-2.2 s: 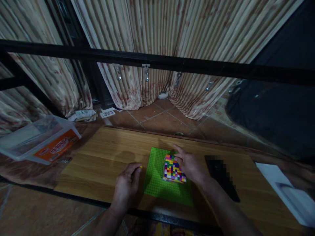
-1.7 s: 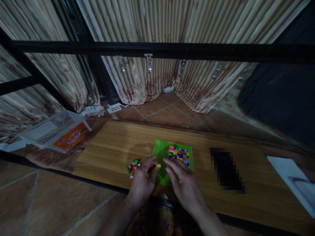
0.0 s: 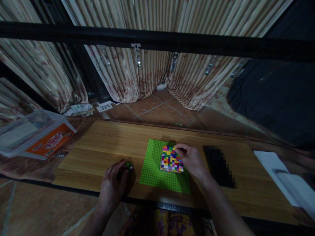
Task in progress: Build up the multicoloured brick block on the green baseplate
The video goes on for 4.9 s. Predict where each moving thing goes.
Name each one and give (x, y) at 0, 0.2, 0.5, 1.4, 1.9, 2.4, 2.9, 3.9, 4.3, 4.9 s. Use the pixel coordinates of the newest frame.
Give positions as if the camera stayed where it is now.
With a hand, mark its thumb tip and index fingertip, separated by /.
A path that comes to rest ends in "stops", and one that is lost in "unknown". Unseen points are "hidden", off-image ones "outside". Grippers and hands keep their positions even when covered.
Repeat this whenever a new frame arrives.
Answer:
small pale brick: hidden hidden hidden hidden (144, 165) (178, 149) (177, 149) hidden hidden hidden
small white brick: hidden hidden hidden hidden hidden hidden hidden hidden (128, 170) (142, 163)
left hand: (126, 170)/(125, 163) (128, 171)/(126, 163) (133, 173)/(128, 162) (129, 173)/(134, 160) (135, 171)/(134, 160) (132, 169)/(135, 162) (132, 170)/(134, 162) (126, 173)/(127, 162) (127, 174)/(125, 161) (125, 171)/(126, 165)
right hand: (176, 150)/(173, 149) (176, 149)/(173, 149) (175, 149)/(173, 149) (139, 166)/(135, 165) (147, 166)/(144, 168) (181, 150)/(178, 150) (180, 149)/(176, 152) (133, 170)/(130, 164) (132, 169)/(127, 171) (145, 165)/(140, 165)

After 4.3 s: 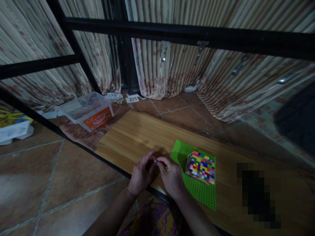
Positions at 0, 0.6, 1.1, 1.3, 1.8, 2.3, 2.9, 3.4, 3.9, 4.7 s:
small white brick: (156, 161) (174, 159) (214, 158) (212, 158) (212, 158) (213, 157) hidden hidden hidden hidden
pink brick: hidden (153, 159) (154, 159) (154, 159) (154, 160) (154, 160) hidden hidden (217, 159) (214, 158)
left hand: (154, 164)/(154, 152) (153, 161)/(154, 156) (154, 163)/(154, 158) (154, 162)/(154, 158) (155, 163)/(154, 157) (154, 163)/(154, 158) (153, 164)/(152, 151) (151, 162)/(151, 154) (153, 162)/(153, 157) (154, 162)/(153, 156)
right hand: (159, 161)/(154, 161) (177, 162)/(171, 160) (217, 160)/(213, 159) (215, 160)/(211, 158) (213, 159)/(210, 159) (215, 159)/(211, 157) (156, 159)/(152, 159) (161, 161)/(155, 161) (220, 161)/(214, 160) (213, 160)/(209, 161)

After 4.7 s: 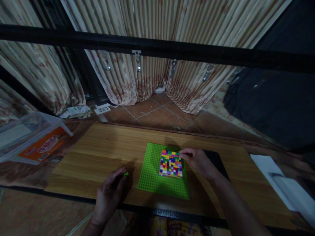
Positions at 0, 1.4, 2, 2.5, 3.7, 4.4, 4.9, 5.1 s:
left hand: (125, 178)/(124, 171) (178, 157)/(183, 158) (175, 160)/(184, 157) (174, 161)/(183, 157) (117, 196)/(116, 182) (125, 184)/(129, 178) (158, 169)/(163, 161) (168, 161)/(174, 156)
right hand: (180, 155)/(177, 157) (196, 173)/(190, 169) (196, 173)/(190, 169) (196, 173)/(190, 169) (195, 178)/(193, 172) (194, 176)/(193, 172) (194, 175)/(190, 171) (194, 174)/(190, 170)

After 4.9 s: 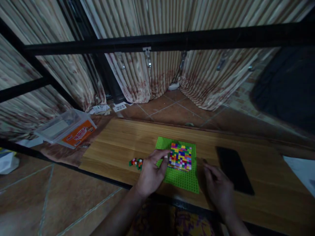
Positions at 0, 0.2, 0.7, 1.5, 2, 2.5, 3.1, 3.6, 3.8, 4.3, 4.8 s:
green brick: hidden hidden hidden hidden hidden hidden hidden (144, 158) (159, 155) hidden hidden
left hand: (167, 159)/(172, 152) (177, 152)/(184, 148) (183, 150)/(191, 146) (179, 155)/(188, 150) (180, 156)/(188, 150) (139, 161)/(144, 156) (131, 164)/(135, 160) (145, 161)/(145, 154) (158, 156)/(160, 152) (178, 149)/(187, 138) (180, 148)/(189, 137)

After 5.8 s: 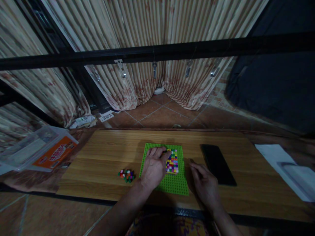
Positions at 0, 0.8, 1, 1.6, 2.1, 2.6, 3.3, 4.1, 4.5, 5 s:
dark green brick: hidden hidden hidden hidden (140, 166) (167, 153) (168, 153) hidden hidden hidden
left hand: (164, 160)/(172, 153) (158, 165)/(165, 153) (128, 170)/(134, 163) (119, 176)/(124, 173) (139, 167)/(139, 167) (165, 154)/(168, 155) (166, 154)/(170, 152) (166, 159)/(171, 154) (149, 161)/(156, 152) (121, 176)/(126, 171)

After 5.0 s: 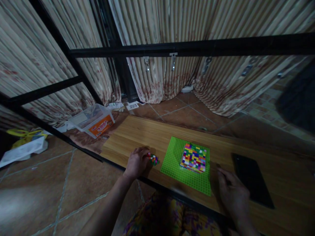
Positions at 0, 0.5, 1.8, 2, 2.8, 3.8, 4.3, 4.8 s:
magenta brick: hidden hidden (182, 145) (190, 145) hidden hidden hidden hidden
left hand: (147, 156)/(151, 154) (150, 153)/(152, 155) (180, 148)/(184, 148) (186, 146)/(193, 147) (191, 147)/(196, 148) (186, 151)/(195, 149) (192, 154)/(197, 151) (150, 148)/(154, 148)

